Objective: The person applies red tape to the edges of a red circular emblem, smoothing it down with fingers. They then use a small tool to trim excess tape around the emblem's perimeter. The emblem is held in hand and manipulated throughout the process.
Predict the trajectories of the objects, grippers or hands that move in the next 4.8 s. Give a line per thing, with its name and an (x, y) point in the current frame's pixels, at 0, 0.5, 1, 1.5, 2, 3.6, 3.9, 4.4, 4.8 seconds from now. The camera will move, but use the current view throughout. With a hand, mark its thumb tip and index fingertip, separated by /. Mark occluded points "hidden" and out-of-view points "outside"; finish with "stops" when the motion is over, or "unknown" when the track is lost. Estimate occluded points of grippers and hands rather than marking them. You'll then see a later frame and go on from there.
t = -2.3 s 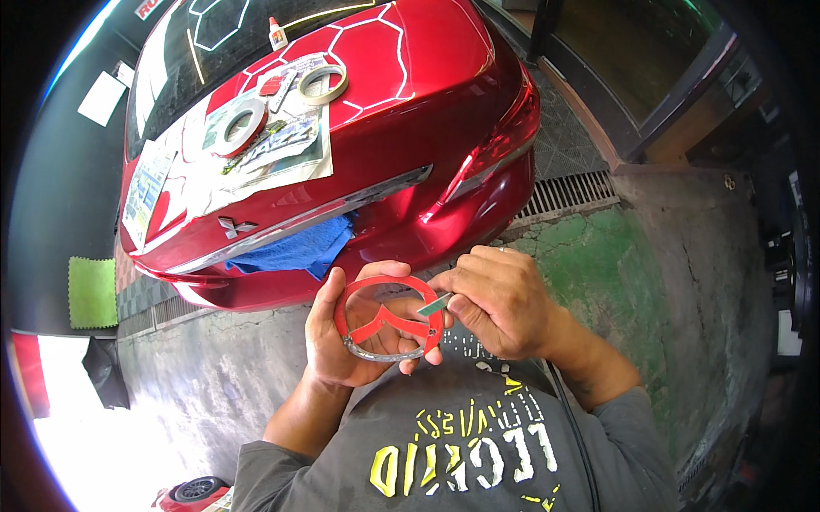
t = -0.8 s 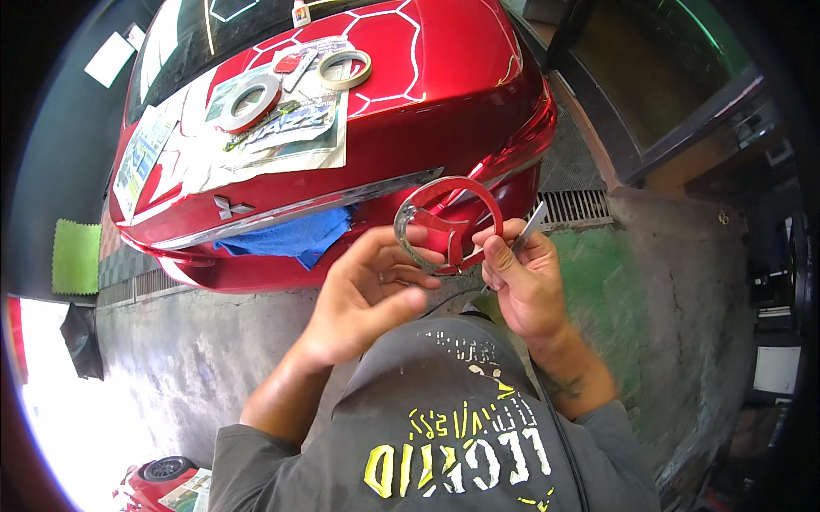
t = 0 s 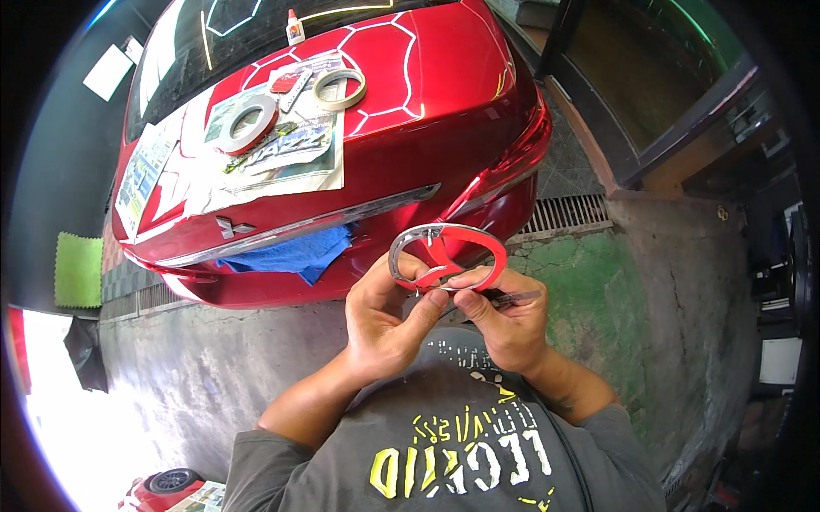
chrome emblem with red tape backing: (447, 259) (445, 258) (467, 234) (466, 285) (460, 312) (462, 336) (460, 326) stops
small metal cutter blade: (515, 298) (519, 298) (523, 284) (501, 339) (469, 339) (424, 380) (431, 354) (423, 359) (426, 362)
left hand: (441, 293)/(435, 286) (442, 296)/(436, 291) (463, 309)/(395, 195) (444, 331)/(446, 213) (442, 363)/(451, 247) (426, 396)/(455, 274) (431, 393)/(454, 261) stops
right hand: (455, 296)/(451, 281) (459, 297)/(448, 287) (459, 290)/(453, 273) (445, 347)/(454, 320) (479, 343)/(473, 331) (437, 375)/(423, 360) (442, 356)/(425, 337) (434, 355)/(424, 336) (440, 360)/(430, 346)

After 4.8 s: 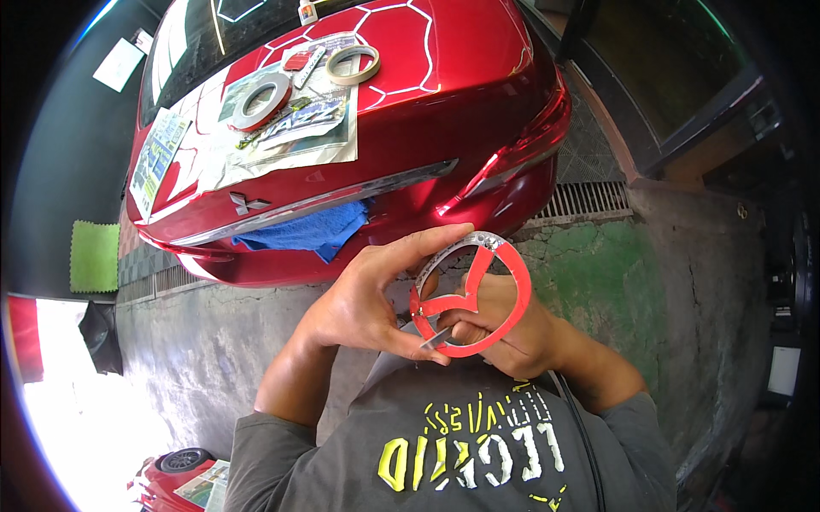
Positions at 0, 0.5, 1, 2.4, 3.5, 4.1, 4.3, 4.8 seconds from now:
chrome emblem with red tape backing: (470, 294) (477, 287) (456, 245) (476, 250) (478, 247) (455, 242) stops
small metal cutter blade: (437, 338) (432, 319) hidden (548, 294) (562, 246) (544, 235) (531, 240) (534, 247)
left hand: (444, 365)/(465, 227) (455, 359)/(468, 221) (464, 315)/(426, 188) (454, 281)/(453, 267) (423, 253)/(443, 243) (416, 263)/(422, 245) (410, 268)/(416, 247) (407, 260)/(412, 235)
right hand: (451, 336)/(441, 320) (450, 319)/(440, 301) (486, 278)/(470, 282) (487, 281)/(495, 272) (516, 244)/(516, 238) (511, 236)/(490, 234) (496, 239)/(482, 239) (493, 249)/(486, 249)

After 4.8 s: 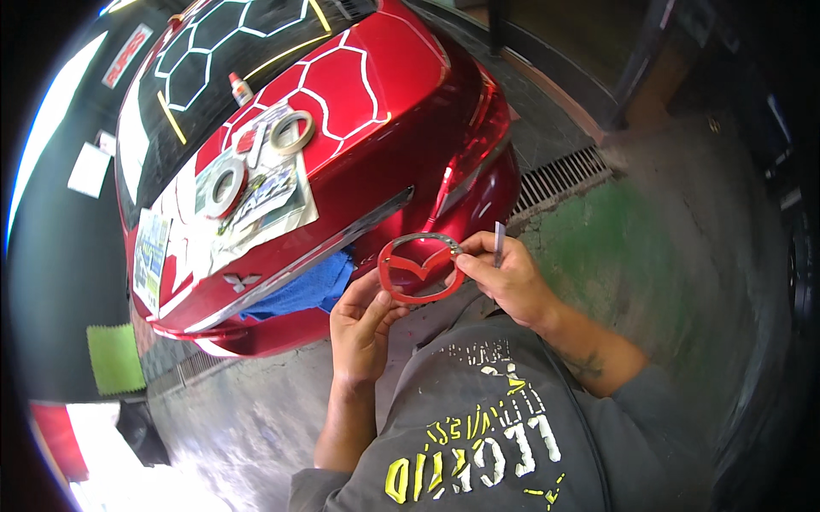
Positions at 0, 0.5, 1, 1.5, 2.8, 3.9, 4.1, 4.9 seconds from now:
chrome emblem with red tape backing: (422, 268) (419, 272) (385, 247) (347, 261) hidden (254, 306) (206, 289) (191, 248)
small metal cutter blade: (498, 244) (501, 258) (474, 317) hidden hidden (312, 282) (302, 248) (239, 217)
left hand: (385, 293)/(385, 270) (381, 272)/(388, 269) (301, 275)/(353, 226) (269, 261)/(323, 201) (338, 371)/(332, 319) (218, 311)/(238, 271) (177, 303)/(192, 261) (222, 255)/(145, 241)
right hand: (459, 259)/(455, 261) (458, 269)/(453, 264) (438, 261)/(427, 251) (415, 280)/(404, 264) (348, 365)/(337, 350) (295, 319)/(294, 312) (290, 289)/(280, 263) (222, 244)/(226, 236)

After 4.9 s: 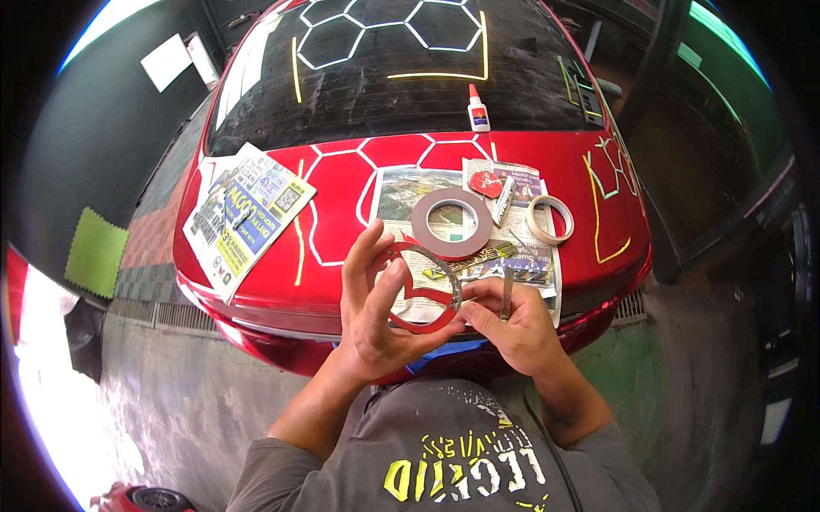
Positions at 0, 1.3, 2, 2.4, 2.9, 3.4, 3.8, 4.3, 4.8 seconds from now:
chrome emblem with red tape backing: (418, 288) (363, 271) (369, 266) (380, 270) (394, 230) (345, 254) (353, 278) (366, 273) (361, 265)
small metal cutter blade: (507, 293) hidden hidden hidden (549, 217) (547, 198) (456, 190) (521, 197) (544, 205)
red and gray tape roll: (451, 223) (451, 223) (442, 215) (455, 209) (452, 203) (443, 219) (423, 234) stops
left hand: (458, 321)/(407, 259) (323, 259)/(335, 246) (331, 254)/(340, 242) (382, 226)/(389, 206) (426, 203)/(435, 188) (403, 207)/(412, 194) (399, 258)/(395, 236) (397, 258)/(411, 245) (391, 245)/(413, 218)
right hand: (466, 309)/(459, 294) (419, 242)/(426, 236) (425, 244)/(427, 240) (443, 212)/(444, 207) (489, 223)/(488, 217) (490, 226)/(489, 224) (415, 219)/(411, 214) (464, 221)/(461, 214) (484, 220)/(480, 206)

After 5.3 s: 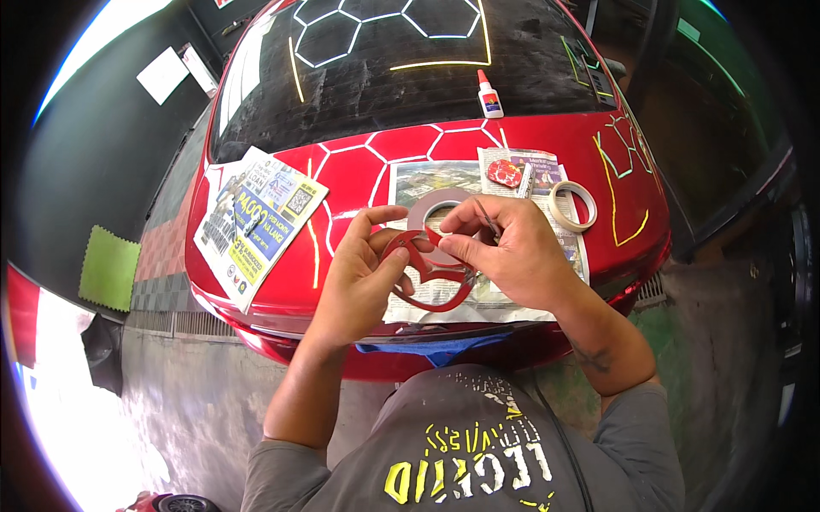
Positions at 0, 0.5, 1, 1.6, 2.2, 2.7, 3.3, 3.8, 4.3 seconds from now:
chrome emblem with red tape backing: (428, 271) (438, 271) (441, 275) (435, 277) (408, 276) (426, 285) (437, 285) (436, 285) (430, 288)
small metal cutter blade: (486, 223) (466, 241) (463, 236) (466, 258) (469, 281) (469, 306) (463, 306) (460, 305) (452, 308)
short red tape strip: (436, 238) (433, 253) (434, 250) (445, 257) (474, 250) (435, 272) (441, 270) (443, 270) (436, 269)
left hand: (403, 249)/(402, 211) (420, 255)/(424, 229) (433, 260)/(432, 235) (426, 256)/(423, 236) (390, 247)/(394, 232) (417, 279)/(417, 253) (419, 267)/(421, 259) (421, 271)/(419, 257) (420, 270)/(413, 261)
right hand: (447, 244)/(445, 233) (448, 248)/(445, 240) (447, 246)/(449, 233) (451, 267)/(454, 251) (481, 272)/(482, 248) (458, 283)/(449, 260) (454, 282)/(448, 256) (452, 280)/(449, 254) (442, 279)/(443, 259)

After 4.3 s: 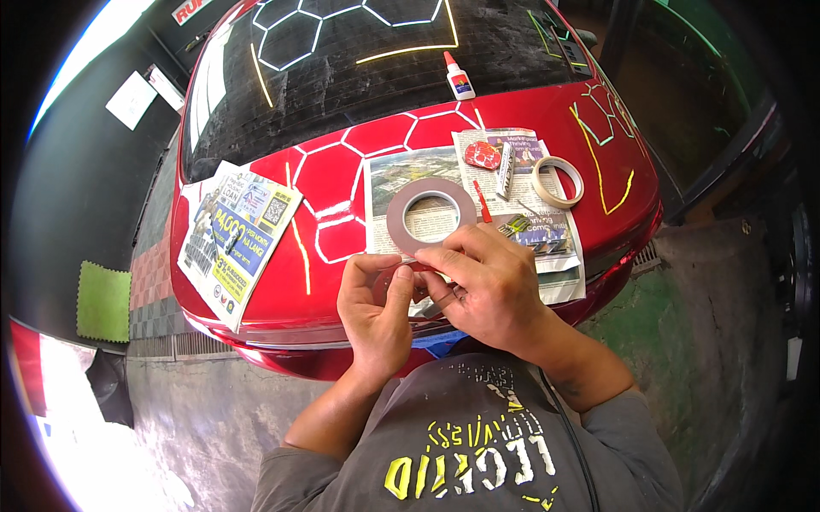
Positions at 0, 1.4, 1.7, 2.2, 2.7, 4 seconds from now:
chrome emblem with red tape backing: (416, 287) (415, 288) (414, 288) (409, 303) (413, 312) (405, 293)
small metal cutter blade: (442, 305) (452, 311) (451, 309) (459, 285) (464, 308) (476, 313)
short red tape strip: (420, 266) (416, 269) (415, 267) (420, 277) (423, 290) (420, 271)
left hand: (404, 269)/(396, 260) (396, 267)/(387, 265) (390, 262)/(380, 265) (373, 280)/(366, 286) (385, 293)/(386, 277) (384, 268)/(395, 259)
right hand: (428, 275)/(426, 255) (430, 278)/(427, 261) (431, 278)/(429, 259) (430, 287)/(427, 262) (430, 293)/(429, 278) (427, 283)/(421, 255)

